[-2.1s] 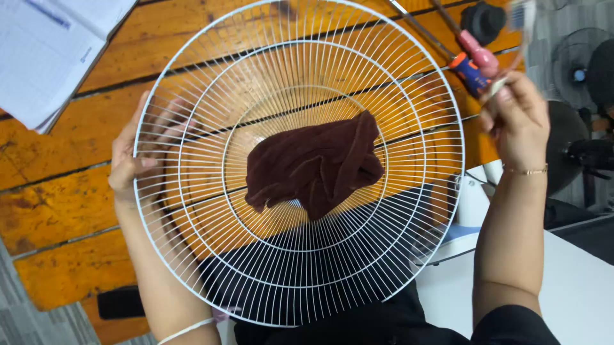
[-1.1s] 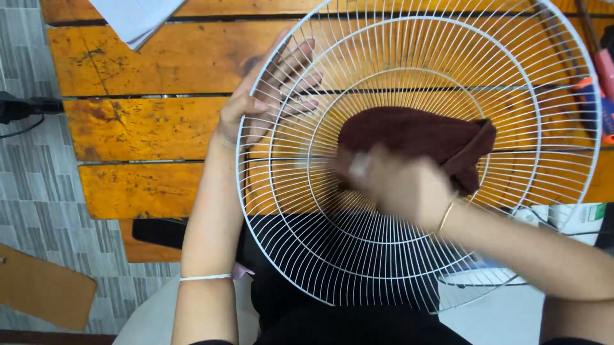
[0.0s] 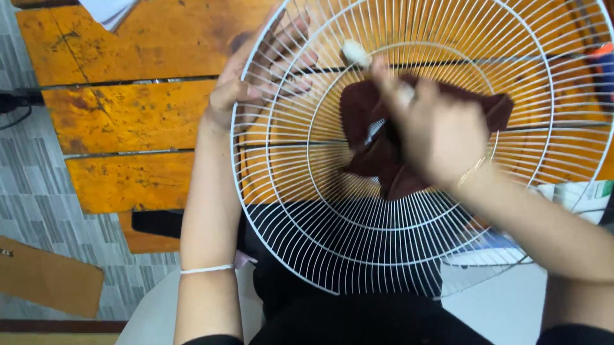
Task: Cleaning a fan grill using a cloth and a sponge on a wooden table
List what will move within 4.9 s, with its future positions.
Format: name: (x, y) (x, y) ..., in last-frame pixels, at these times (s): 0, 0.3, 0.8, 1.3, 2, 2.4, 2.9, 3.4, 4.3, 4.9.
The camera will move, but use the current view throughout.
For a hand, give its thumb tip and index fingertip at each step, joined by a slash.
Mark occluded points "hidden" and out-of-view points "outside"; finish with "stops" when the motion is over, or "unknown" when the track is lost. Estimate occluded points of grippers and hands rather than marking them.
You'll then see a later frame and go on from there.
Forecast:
pink and white toothbrush: (398, 88) (406, 83) (343, 179) (357, 167) (380, 168) (379, 167) (421, 70) (352, 175) (415, 82) (415, 83)
left hand: (260, 96)/(285, 20) (261, 96)/(283, 17) (262, 97)/(277, 18) (261, 100)/(278, 19) (260, 100)/(279, 18) (257, 100)/(277, 19) (260, 99)/(284, 25) (257, 103)/(285, 35) stops
right hand: (409, 106)/(378, 65) (414, 105)/(387, 56) (362, 181)/(320, 172) (352, 192)/(330, 164) (403, 185)/(361, 164) (402, 176)/(352, 160) (429, 88)/(394, 40) (374, 178)/(327, 168) (428, 95)/(390, 51) (425, 99)/(391, 50)

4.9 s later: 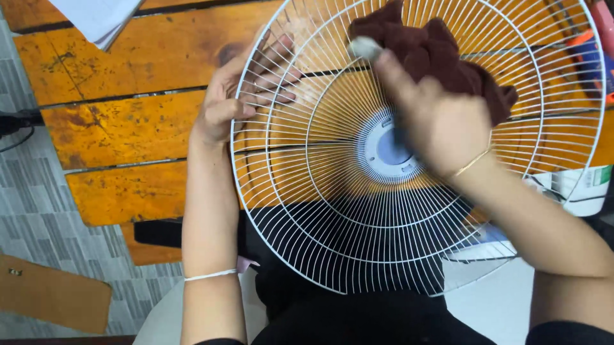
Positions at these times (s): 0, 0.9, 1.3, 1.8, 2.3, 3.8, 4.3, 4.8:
white wire fan grill: (413, 132) (449, 130) (461, 149) (448, 150) (430, 143) (416, 144) (415, 144) (424, 139)
dark maroon cloth: (436, 62) (436, 62) (436, 62) (436, 62) (436, 62) (428, 98) (441, 99) (402, 124)
pink and white toothbrush: (403, 84) (396, 144) (442, 115) (378, 190) (360, 211) (395, 209) stops
left hand: (251, 114)/(274, 45) (284, 225)/(280, 104) (297, 271)/(278, 176) (290, 270)/(254, 196) (275, 220)/(249, 153) (275, 209)/(251, 142) (275, 199)/(254, 140) (275, 186)/(254, 132)
right hand: (415, 99)/(378, 54) (398, 164)/(417, 158) (441, 147)/(435, 98) (401, 209)/(353, 182) (369, 232)/(350, 202) (345, 109)/(345, 107) (364, 101)/(360, 95) (322, 169)/(329, 170)

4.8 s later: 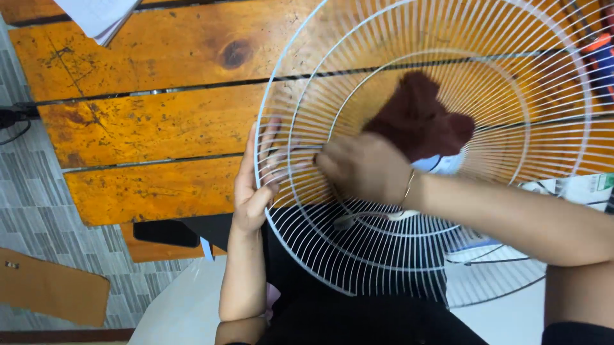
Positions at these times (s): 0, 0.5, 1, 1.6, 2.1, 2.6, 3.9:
white wire fan grill: (432, 139) (436, 131) (433, 113) (444, 119) (448, 116) (417, 118) (387, 14)
dark maroon cloth: (414, 125) (474, 46) outside (335, 158) outside (460, 230) (259, 79)
left hand: (277, 184)/(256, 128) (282, 193)/(262, 131) outside outside (305, 15)/(291, 13) (261, 58)/(258, 38) (274, 151)/(225, 130)
right hand: (325, 167)/(332, 168) (433, 83)/outside outside (286, 182)/(285, 169) outside (396, 259)/(379, 234) (264, 129)/(259, 78)

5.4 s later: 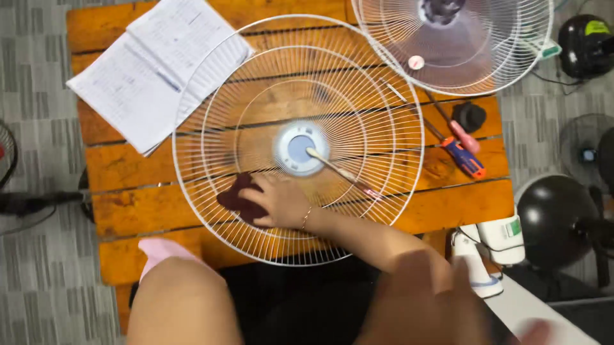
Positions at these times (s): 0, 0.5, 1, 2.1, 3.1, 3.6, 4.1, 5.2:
white wire fan grill: (299, 141) (299, 141) (299, 141) (302, 160) (302, 165) (302, 162) (297, 162) (311, 169)
dark maroon cloth: (244, 197) (243, 190) (242, 198) (269, 182) (253, 193) (255, 185) (256, 177) (220, 179)
right hand: (256, 221)/(242, 193) (253, 214)/(239, 186) (250, 221)/(241, 192) (259, 205)/(259, 184) (251, 215)/(248, 197) (253, 209)/(253, 198) (248, 204)/(253, 188) (203, 210)/(200, 182)

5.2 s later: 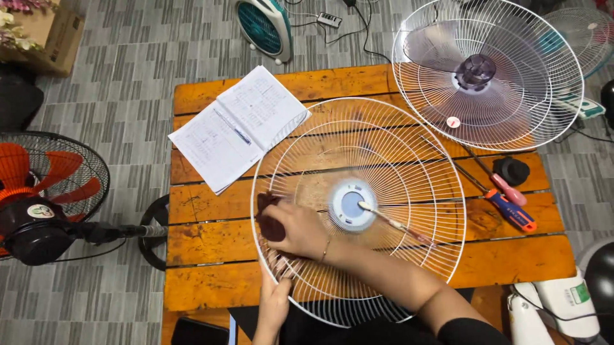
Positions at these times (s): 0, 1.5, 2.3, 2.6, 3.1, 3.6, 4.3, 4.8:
white wire fan grill: (357, 211) (332, 217) (327, 212) (327, 210) (335, 206) (359, 209) (351, 216) (360, 223)
dark maroon cloth: (272, 218) (420, 143) (420, 143) (415, 142) (520, 179) (283, 214) (287, 207) (352, 235)
left hand: (287, 278)/(264, 241) (226, 253)/(241, 230) (233, 243)/(241, 216) (240, 250)/(245, 212) (247, 267)/(254, 229) (252, 204)/(251, 200) (256, 241)/(258, 211) (265, 250)/(257, 210)

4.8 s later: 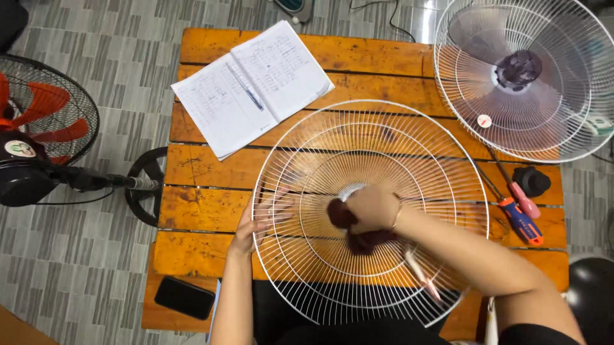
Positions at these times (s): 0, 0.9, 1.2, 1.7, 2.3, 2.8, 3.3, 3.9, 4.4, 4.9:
dark maroon cloth: (359, 224) (379, 195) (353, 138) (370, 208) (362, 156) (332, 156) (377, 207) (346, 177) (341, 155) (361, 197)
right hand: (354, 227)/(357, 213) (359, 178)/(364, 166) (321, 153)/(324, 123) (365, 214)/(369, 203) (348, 169)/(357, 150) (293, 172)/(297, 145) (353, 213)/(351, 198) (313, 191)/(308, 165) (312, 150)/(307, 113) (349, 200)/(347, 181)

